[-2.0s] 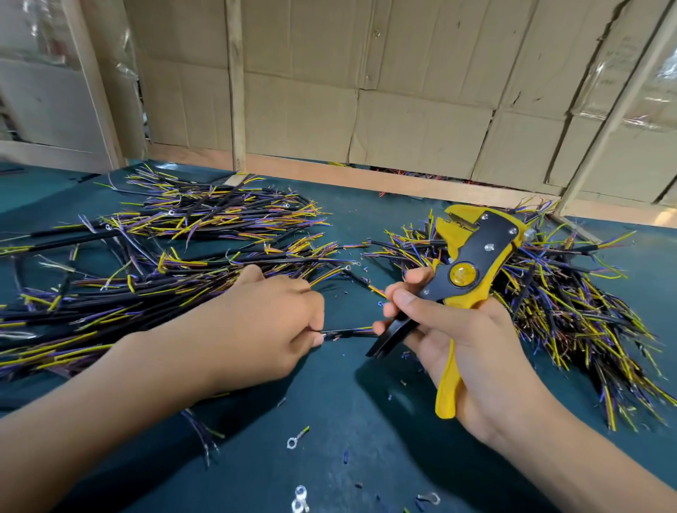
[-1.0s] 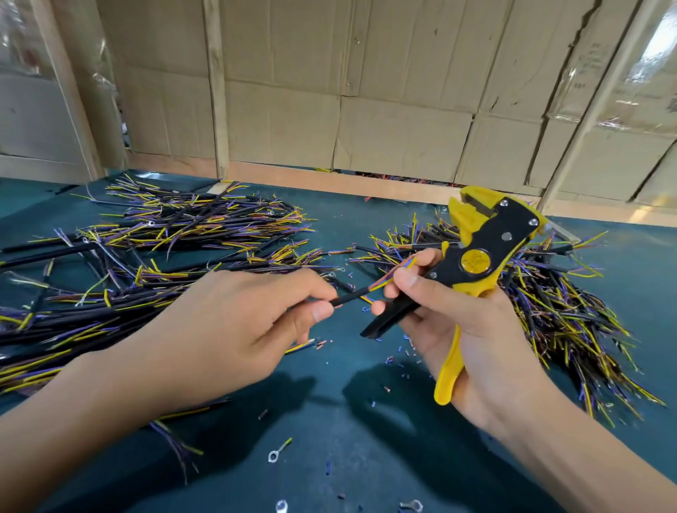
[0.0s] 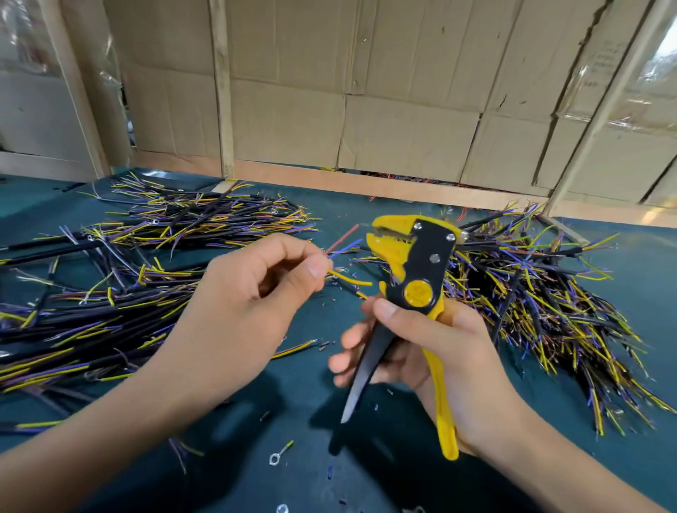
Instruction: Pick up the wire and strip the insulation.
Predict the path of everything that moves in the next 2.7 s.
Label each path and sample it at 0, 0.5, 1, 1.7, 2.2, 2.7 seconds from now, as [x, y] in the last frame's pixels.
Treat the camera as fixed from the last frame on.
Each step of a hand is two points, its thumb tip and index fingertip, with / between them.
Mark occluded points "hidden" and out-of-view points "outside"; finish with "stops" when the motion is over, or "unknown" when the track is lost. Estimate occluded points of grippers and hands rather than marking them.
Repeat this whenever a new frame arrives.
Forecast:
yellow and black wire stripper: [417, 296] [414, 301] [417, 297] [419, 311] [414, 322] [421, 324]
black cable with coloured cores: [273, 283] [259, 276] [252, 267] [260, 284] [242, 296] [231, 302]
left hand: [330, 263]/[328, 281] [315, 264]/[321, 266] [308, 252]/[305, 248] [309, 266]/[310, 259] [297, 284]/[300, 282] [293, 284]/[284, 294]
right hand: [368, 311]/[355, 315] [367, 319]/[337, 321] [374, 323]/[345, 325] [384, 340]/[366, 349] [378, 347]/[364, 355] [375, 353]/[391, 362]

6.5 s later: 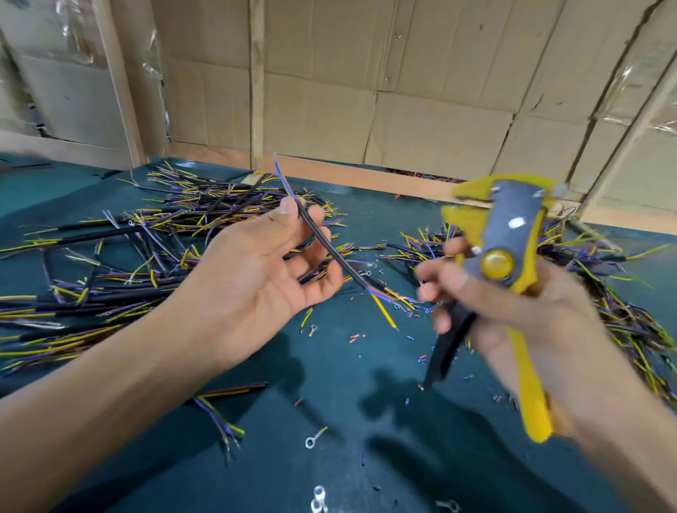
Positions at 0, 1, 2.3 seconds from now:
yellow and black wire stripper: [496, 267] [456, 294] [420, 336]
black cable with coloured cores: [328, 246] [351, 233] [309, 171]
left hand: [304, 200]/[311, 210] [383, 282]/[391, 273] [336, 221]/[358, 204]
right hand: [440, 293]/[443, 264] [400, 314]/[414, 287] [363, 365]/[345, 363]

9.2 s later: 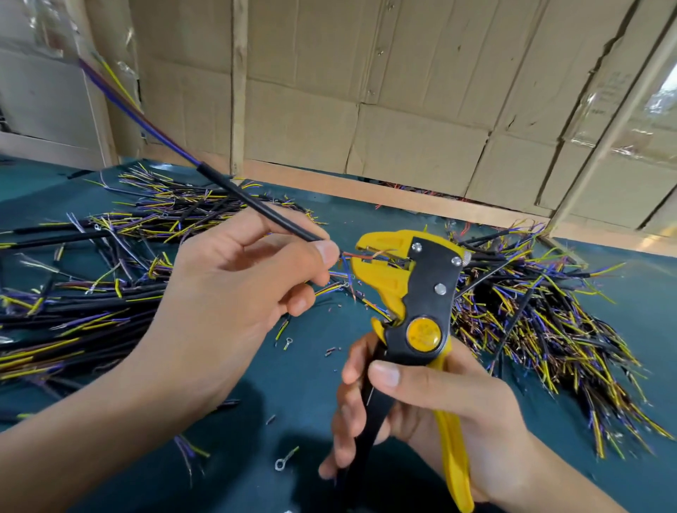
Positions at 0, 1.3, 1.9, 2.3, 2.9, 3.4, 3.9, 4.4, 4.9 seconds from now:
yellow and black wire stripper: [423, 335] [437, 340] [473, 292] [624, 276] [552, 269] [422, 318] [443, 310] [440, 312] [432, 319]
black cable with coloured cores: [249, 199] [239, 226] [335, 337] hidden hidden hidden hidden hidden hidden
black cable with ring terminal: hidden hidden hidden hidden [314, 274] [303, 245] [328, 240] [355, 247] [363, 280]
left hand: [331, 258]/[325, 248] [341, 271]/[328, 271] [360, 325]/[371, 299] [299, 307]/[293, 273] [320, 272]/[321, 271] [302, 241]/[312, 239] [350, 288]/[363, 250] [358, 308]/[375, 272] [366, 360]/[384, 302]
right hand: [357, 354]/[336, 365] [375, 368]/[385, 404] [411, 298]/[407, 298] [547, 251]/[543, 250] [479, 278]/[489, 255] [344, 362]/[360, 338] [364, 333]/[383, 325] [371, 349]/[383, 325] [371, 347]/[389, 340]

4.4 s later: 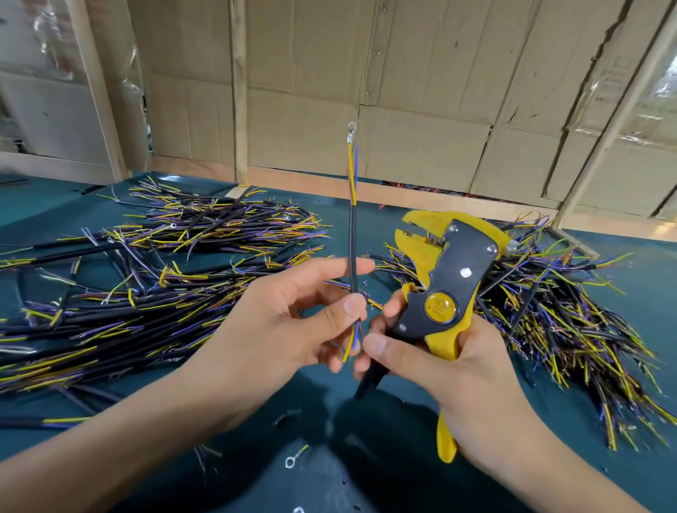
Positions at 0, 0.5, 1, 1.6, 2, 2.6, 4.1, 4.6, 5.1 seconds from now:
yellow and black wire stripper: [439, 309] [432, 316] [465, 293] [427, 340] [423, 343] [442, 343] [434, 337] [432, 335] [430, 334]
black cable with ring terminal: [353, 249] [363, 281] [388, 311] [311, 205] [304, 203] [305, 211] [279, 240] [252, 237] [260, 236]
left hand: [358, 309]/[375, 273] [369, 359]/[385, 301] [369, 384]/[392, 322] [345, 276]/[351, 227] [347, 268]/[351, 222] [340, 281]/[353, 262] [343, 256]/[350, 274] [326, 242]/[328, 252] [323, 239]/[328, 246]
right hand: [372, 347]/[384, 324] [373, 346]/[390, 338] [399, 318]/[415, 309] [381, 363]/[376, 349] [380, 363]/[373, 351] [381, 355]/[413, 380] [385, 361]/[377, 374] unknown

